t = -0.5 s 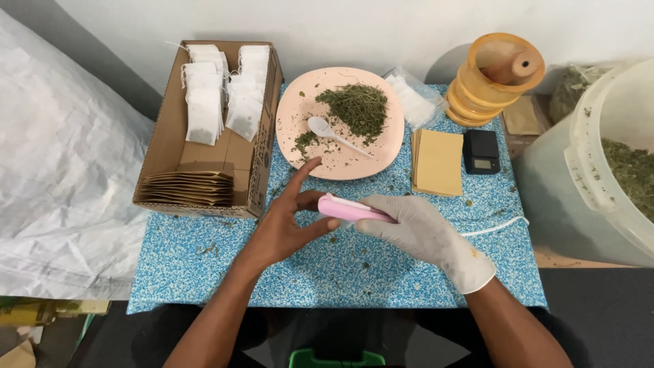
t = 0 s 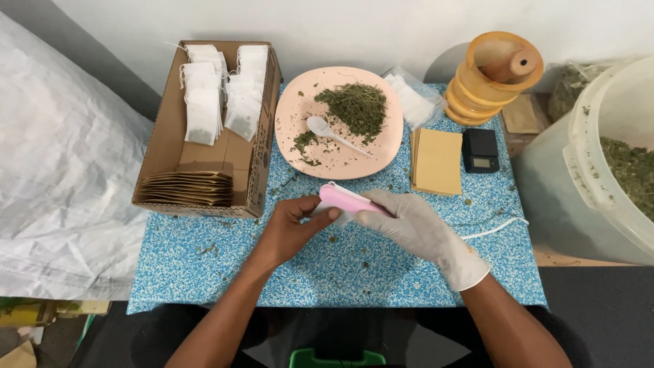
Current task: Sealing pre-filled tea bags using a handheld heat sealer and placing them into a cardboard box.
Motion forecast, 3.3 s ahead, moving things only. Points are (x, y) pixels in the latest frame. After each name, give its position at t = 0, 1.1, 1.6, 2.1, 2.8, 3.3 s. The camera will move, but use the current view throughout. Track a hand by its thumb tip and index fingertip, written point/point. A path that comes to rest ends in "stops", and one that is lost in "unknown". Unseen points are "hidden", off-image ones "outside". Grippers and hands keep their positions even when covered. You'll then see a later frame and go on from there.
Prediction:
left hand: (338, 212)/(341, 210) (342, 223)/(345, 206) (347, 220)/(349, 206) (352, 219)/(352, 204) (351, 217)/(352, 205) (346, 218)/(349, 204)

